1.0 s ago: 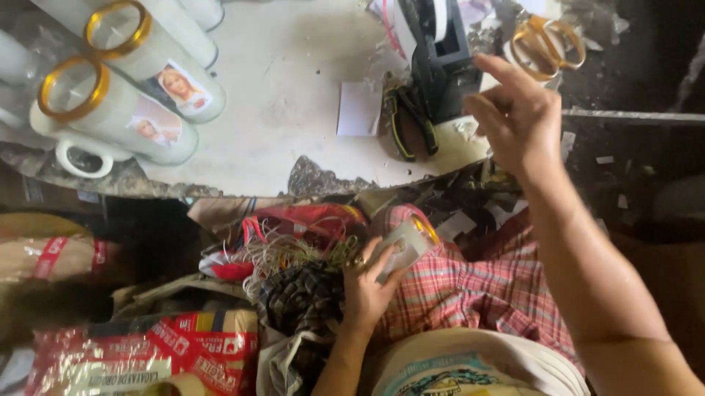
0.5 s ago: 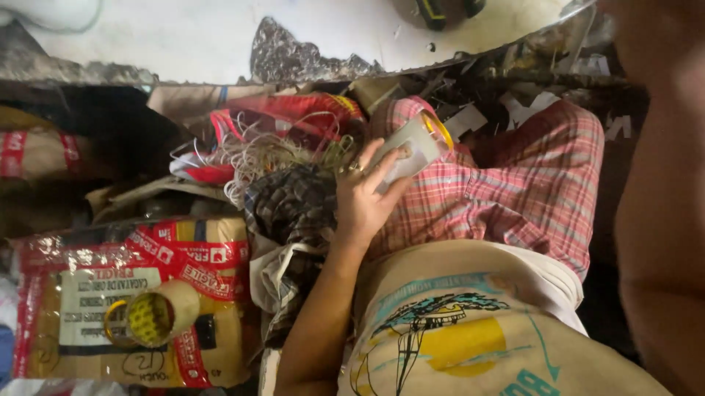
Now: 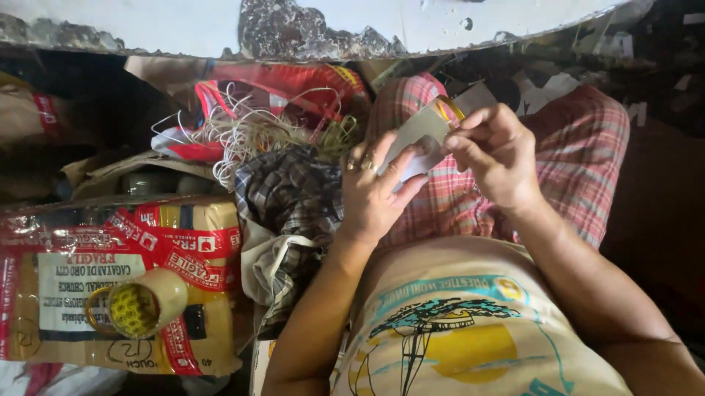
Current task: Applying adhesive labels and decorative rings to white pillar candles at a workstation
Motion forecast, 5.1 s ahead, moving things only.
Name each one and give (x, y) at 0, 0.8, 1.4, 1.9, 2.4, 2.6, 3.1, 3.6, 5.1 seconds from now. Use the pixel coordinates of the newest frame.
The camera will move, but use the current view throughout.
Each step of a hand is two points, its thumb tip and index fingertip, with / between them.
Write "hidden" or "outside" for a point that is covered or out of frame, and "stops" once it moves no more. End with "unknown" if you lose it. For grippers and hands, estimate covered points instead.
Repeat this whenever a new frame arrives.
white glass candle with gold ring and picture label: (421, 140) (420, 136) (413, 133) (402, 125) (405, 137) (406, 134) (406, 137) (402, 143) (404, 147)
left hand: (425, 176)/(414, 151) (427, 172)/(419, 147) (415, 166)/(399, 133) (396, 151)/(378, 122) (404, 166)/(380, 132) (407, 164)/(386, 132) (395, 145)/(388, 131) (393, 154)/(390, 142) (360, 156)/(347, 128)
right hand: (449, 141)/(462, 124) (437, 139)/(452, 138) (431, 150)/(448, 143) (476, 116)/(480, 99) unknown

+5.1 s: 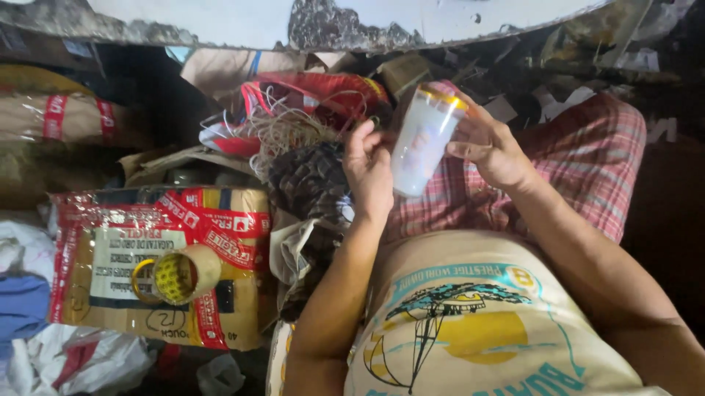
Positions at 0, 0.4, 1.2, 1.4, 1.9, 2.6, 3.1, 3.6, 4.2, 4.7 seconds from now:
white glass candle with gold ring and picture label: (425, 141) (407, 156) (278, 134) outside outside stops
left hand: (384, 150)/(373, 124) (381, 134)/(383, 129) (312, 175)/(242, 96) outside outside outside outside outside outside outside
right hand: (438, 146)/(447, 85) (436, 159)/(430, 96) (490, 161)/(462, 121) (467, 166)/(458, 145) (467, 148)/(459, 130) (462, 150)/(454, 133) (468, 147)/(462, 134) (469, 152)/(466, 136) (462, 148)/(454, 129) (464, 144)/(459, 131)

